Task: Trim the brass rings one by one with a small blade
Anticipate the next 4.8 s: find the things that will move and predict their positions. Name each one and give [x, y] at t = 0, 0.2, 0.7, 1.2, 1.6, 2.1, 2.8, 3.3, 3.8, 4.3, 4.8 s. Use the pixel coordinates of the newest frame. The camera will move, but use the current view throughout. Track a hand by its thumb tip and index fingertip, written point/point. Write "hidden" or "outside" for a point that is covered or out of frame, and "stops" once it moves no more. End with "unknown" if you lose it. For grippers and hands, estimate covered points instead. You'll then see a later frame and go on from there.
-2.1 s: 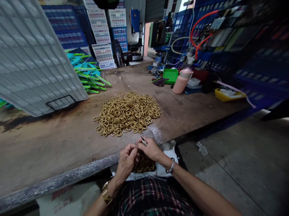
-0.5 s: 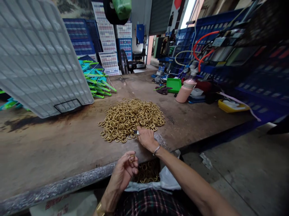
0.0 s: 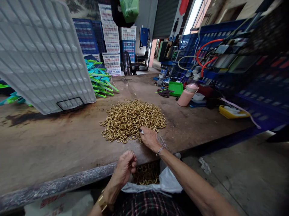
small trimming blade: [141, 131] [142, 132] [141, 142] [142, 145] [137, 153] [133, 139] [135, 139] [136, 145] [136, 141] [136, 147] [133, 150]
brass ring: hidden [140, 139] [135, 146] [136, 150] [134, 152] [131, 153] [120, 161] hidden hidden hidden hidden
left hand: [134, 151]/[134, 158] [136, 149]/[135, 149] [136, 150]/[138, 151] [135, 150]/[135, 154] [134, 150]/[134, 155] [131, 154]/[132, 161] [124, 151]/[124, 150] [128, 145]/[128, 148] [129, 145]/[129, 149] [130, 145]/[131, 150] [130, 146]/[130, 152]
right hand: [141, 133]/[140, 132] [141, 134]/[139, 132] [136, 144]/[137, 147] [138, 145]/[138, 151] [140, 154]/[136, 153] [137, 142]/[135, 139] [136, 140]/[135, 138] [132, 146]/[131, 146] [131, 143]/[133, 149] [134, 147]/[132, 150] [135, 152]/[132, 151]

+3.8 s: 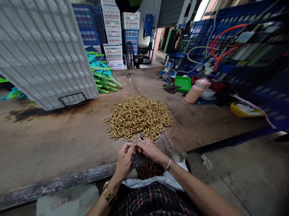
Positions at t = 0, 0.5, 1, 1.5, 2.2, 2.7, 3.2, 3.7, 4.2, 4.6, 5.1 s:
small trimming blade: [142, 140] [142, 146] [138, 149] [136, 138] [142, 141] [144, 143] [144, 149] [139, 151] [132, 139] [136, 137] [139, 142]
brass ring: [135, 145] [137, 146] [136, 148] [129, 162] hidden hidden hidden hidden hidden hidden hidden
brass ring: hidden hidden hidden hidden [138, 144] [137, 149] [138, 150] [137, 152] [128, 158] hidden hidden
handful of brass rings: hidden hidden hidden hidden [128, 159] hidden hidden hidden [126, 167] [124, 160] [123, 158]
left hand: [135, 145]/[135, 148] [137, 145]/[137, 150] [136, 146]/[136, 152] [132, 148]/[133, 154] [131, 147]/[131, 149] [137, 151]/[138, 153] [137, 150]/[137, 155] [137, 150]/[136, 158] [128, 152]/[129, 154] [126, 148]/[125, 151] [127, 147]/[125, 145]
right hand: [136, 142]/[139, 148] [139, 145]/[138, 149] [141, 150]/[137, 149] [138, 140]/[138, 136] [140, 142]/[139, 142] [138, 146]/[140, 151] [141, 148]/[141, 152] [142, 152]/[139, 151] [132, 139]/[133, 136] [137, 140]/[136, 137] [136, 144]/[136, 141]

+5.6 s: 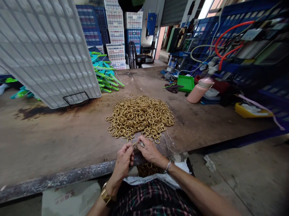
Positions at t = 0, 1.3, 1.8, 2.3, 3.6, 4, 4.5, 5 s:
small trimming blade: [142, 144] [139, 152] [131, 140] [135, 138] [144, 148] [144, 154] [143, 155] [159, 140]
brass ring: [135, 144] [137, 153] [127, 161] hidden hidden hidden hidden hidden
brass ring: [130, 140] [130, 140] [130, 141] [130, 142] [138, 152] [140, 154] [141, 156] [141, 160]
handful of brass rings: hidden hidden [125, 170] [122, 164] hidden hidden hidden [138, 170]
left hand: [134, 145]/[133, 146] [139, 154]/[137, 160] [128, 156]/[128, 156] [126, 150]/[125, 149] [138, 153]/[139, 158] [139, 152]/[139, 158] [141, 156]/[140, 162] [142, 154]/[141, 158]
right hand: [137, 144]/[137, 145] [142, 153]/[139, 151] [130, 141]/[133, 138] [133, 142]/[133, 143] [138, 150]/[140, 154] [143, 154]/[141, 156] [146, 156]/[143, 153] [157, 140]/[159, 138]

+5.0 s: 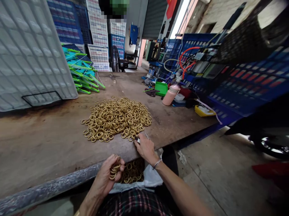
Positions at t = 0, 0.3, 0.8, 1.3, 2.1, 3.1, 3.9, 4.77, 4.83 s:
small trimming blade: [138, 140] [139, 141] [131, 146] [129, 149] [124, 156] [138, 139] [128, 145] [124, 155] [125, 151]
brass ring: hidden [136, 144] [122, 150] [122, 153] [122, 155] [118, 155] hidden hidden hidden
handful of brass rings: [114, 172] [117, 168] [112, 159] [113, 159] [114, 159] [115, 163] [113, 156] [113, 158] [113, 159]
left hand: [119, 155]/[119, 159] [122, 155]/[122, 156] [122, 151]/[122, 155] [122, 153]/[122, 157] [123, 152]/[122, 158] [121, 151]/[120, 153] [122, 149]/[123, 152] [122, 151]/[121, 158] [124, 154]/[122, 161]
right hand: [135, 140]/[138, 137] [137, 141]/[137, 140] [123, 148]/[125, 151] [124, 150]/[125, 154] [127, 157]/[124, 156] [137, 139]/[134, 138] [123, 146]/[125, 151] [128, 155]/[124, 152] [130, 153]/[127, 149]

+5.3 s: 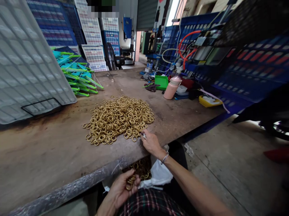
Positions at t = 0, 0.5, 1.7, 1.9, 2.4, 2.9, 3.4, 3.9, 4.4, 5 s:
small trimming blade: [144, 135] [138, 136] [141, 144] [140, 145] [138, 151] [137, 155] [132, 160] [139, 139] [138, 138] [134, 147]
brass ring: hidden [136, 138] [135, 156] [134, 158] [132, 156] [132, 156] [130, 160] [130, 163] [124, 167] hidden
left hand: [135, 169]/[135, 172] [131, 165]/[131, 165] [133, 158]/[133, 153] [132, 160]/[133, 156] [131, 160]/[132, 161] [131, 158]/[132, 163] [132, 158]/[130, 164] [130, 162]/[134, 168] [124, 155]/[125, 161] [128, 159]/[130, 154]
right hand: [142, 136]/[141, 134] [140, 137]/[137, 135] [137, 156]/[136, 150] [137, 157]/[135, 151] [133, 153]/[135, 158] [135, 156]/[133, 158] [135, 161]/[132, 159] [140, 141]/[139, 138] [141, 140]/[138, 137] [131, 156]/[131, 155]

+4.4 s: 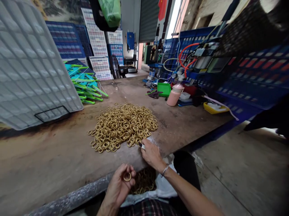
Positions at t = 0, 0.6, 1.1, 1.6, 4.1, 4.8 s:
small trimming blade: [142, 146] [138, 155] [137, 159] [138, 162] [133, 152] [132, 154]
left hand: [128, 164]/[128, 170] [132, 168]/[134, 163] [130, 166]/[131, 168] [129, 165]/[130, 171] [126, 155]/[127, 157] [126, 159]/[127, 163]
right hand: [144, 148]/[142, 145] [135, 165]/[135, 164] [131, 162]/[133, 166] [135, 163]/[133, 165] [129, 153]/[127, 153] [126, 157]/[127, 159]

